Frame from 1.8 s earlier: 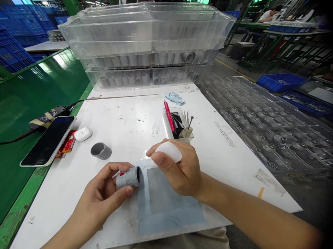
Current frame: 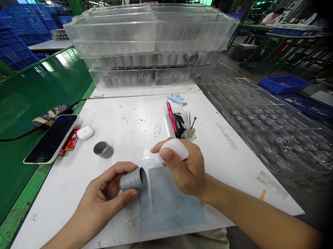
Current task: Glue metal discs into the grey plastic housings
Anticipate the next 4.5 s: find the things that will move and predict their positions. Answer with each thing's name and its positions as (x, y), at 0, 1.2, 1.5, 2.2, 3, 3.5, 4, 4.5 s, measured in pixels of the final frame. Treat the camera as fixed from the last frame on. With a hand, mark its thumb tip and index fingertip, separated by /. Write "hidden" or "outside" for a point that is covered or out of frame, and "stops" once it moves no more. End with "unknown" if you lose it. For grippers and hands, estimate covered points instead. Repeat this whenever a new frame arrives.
white glue squeeze bottle: (173, 150) (177, 148) (171, 152) (165, 156) (165, 155) (168, 153) (168, 153) (172, 150)
left hand: (137, 185)/(135, 167) (138, 185)/(134, 167) (135, 188)/(126, 181) (133, 192)/(127, 187) (135, 191)/(128, 186) (136, 191)/(128, 185) (136, 188)/(128, 182) (135, 190)/(129, 177)
right hand: (160, 150)/(162, 166) (169, 144)/(159, 160) (161, 149)/(161, 169) (155, 150)/(149, 170) (156, 148)/(150, 169) (158, 147)/(151, 165) (157, 147)/(152, 163) (162, 145)/(179, 167)

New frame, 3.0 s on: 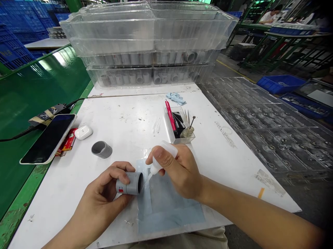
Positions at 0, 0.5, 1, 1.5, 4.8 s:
white glue squeeze bottle: (164, 154) (167, 152) (166, 152) (171, 150) (204, 120)
left hand: (134, 191)/(126, 186) (134, 191)/(126, 185) (135, 188)/(127, 182) (134, 189)/(127, 176) unknown
right hand: (154, 148)/(149, 169) (156, 146)/(150, 164) (156, 146)/(150, 163) (161, 144)/(177, 167) (255, 163)/(247, 165)

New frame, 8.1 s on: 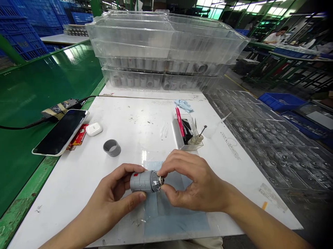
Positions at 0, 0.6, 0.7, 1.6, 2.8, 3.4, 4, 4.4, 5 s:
grey plastic housing with red mark: (143, 181) (142, 182) (142, 181) (153, 183) (161, 186) (161, 186) (167, 197) stops
round metal disc: (156, 181) (154, 181) (155, 180) (153, 184) (160, 187) (161, 186) (167, 198) stops
thin metal tool with dark knob: (202, 131) (202, 131) (202, 131) (202, 131) (181, 176) (201, 175) (202, 133) (255, 163) (186, 191)
left hand: (146, 188)/(144, 172) (146, 189)/(144, 172) (145, 189)/(143, 172) (157, 188)/(153, 161) (163, 195)/(157, 163) (161, 195)/(157, 164) (164, 201)/(173, 180) (164, 203)/(174, 180) (163, 204)/(173, 179)
right hand: (165, 184)/(160, 176) (162, 185)/(156, 177) (162, 184)/(155, 176) (168, 208)/(155, 199) (184, 181)/(180, 177) (206, 174)/(206, 169) (207, 134)/(205, 135) (255, 160)/(256, 155) (190, 193)/(187, 193)

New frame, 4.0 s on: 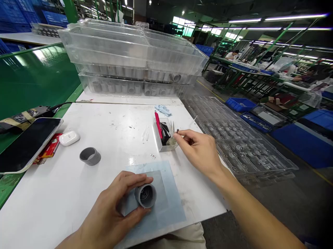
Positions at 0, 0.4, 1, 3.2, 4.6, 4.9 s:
grey plastic housing with red mark: (90, 156) (90, 156) (90, 156) (90, 156) (115, 172) (117, 175)
white glue squeeze bottle: (186, 128) (186, 128) (186, 128) (180, 147) (165, 155) (164, 156)
thin metal tool with dark knob: (176, 134) (204, 154) (159, 186) hidden (178, 134) (178, 134)
left hand: (144, 200)/(150, 179) (144, 203)/(151, 178) (143, 203)/(150, 177) (54, 185)/(65, 166) (119, 178)/(119, 162) (119, 178)/(118, 163)
right hand: (179, 135)/(178, 136) (204, 152)/(203, 147) (163, 187)/(159, 188) (182, 150)/(173, 136) (155, 155)/(146, 165) (154, 156)/(146, 166)

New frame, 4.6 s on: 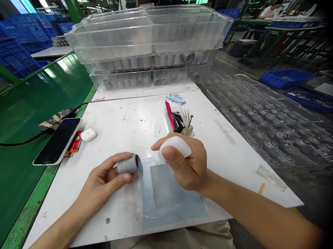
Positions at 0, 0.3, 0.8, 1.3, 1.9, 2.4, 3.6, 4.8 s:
grey plastic housing with red mark: (129, 165) (130, 168) (130, 174) (131, 174) (130, 174) (131, 174) (131, 170) (130, 170)
white glue squeeze bottle: (174, 147) (173, 148) (169, 151) (166, 150) (167, 148) (169, 147) (169, 146) (167, 148)
left hand: (131, 171)/(131, 156) (131, 171)/(131, 156) (127, 168)/(135, 166) (126, 168)/(135, 167) (126, 166)/(137, 167) (127, 165)/(137, 167) (131, 170)/(135, 162) (131, 169)/(136, 162)
right hand: (161, 148)/(154, 159) (161, 149)/(155, 160) (155, 151)/(153, 165) (154, 151)/(153, 166) (154, 148)/(158, 166) (156, 147)/(157, 162) (159, 146)/(155, 158) (154, 147)/(160, 166)

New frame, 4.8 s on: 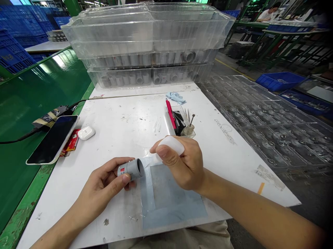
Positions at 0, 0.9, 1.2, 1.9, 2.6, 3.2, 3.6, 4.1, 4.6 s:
white glue squeeze bottle: (170, 147) (171, 144) (169, 145) (173, 145) (168, 145) (174, 141) (167, 146) stops
left hand: (131, 169)/(136, 161) (135, 179)/(134, 162) (135, 179)/(134, 163) (136, 176)/(135, 160) (134, 178)/(134, 162) (134, 176)/(133, 161) (135, 180)/(128, 181) (134, 181)/(129, 176) (134, 177)/(130, 170)
right hand: (157, 146)/(163, 166) (159, 142)/(164, 161) (156, 144)/(158, 160) (161, 143)/(171, 164) (156, 143)/(166, 164) (165, 135)/(157, 152) (155, 144)/(154, 162) (155, 142)/(157, 162) (158, 141)/(158, 160)

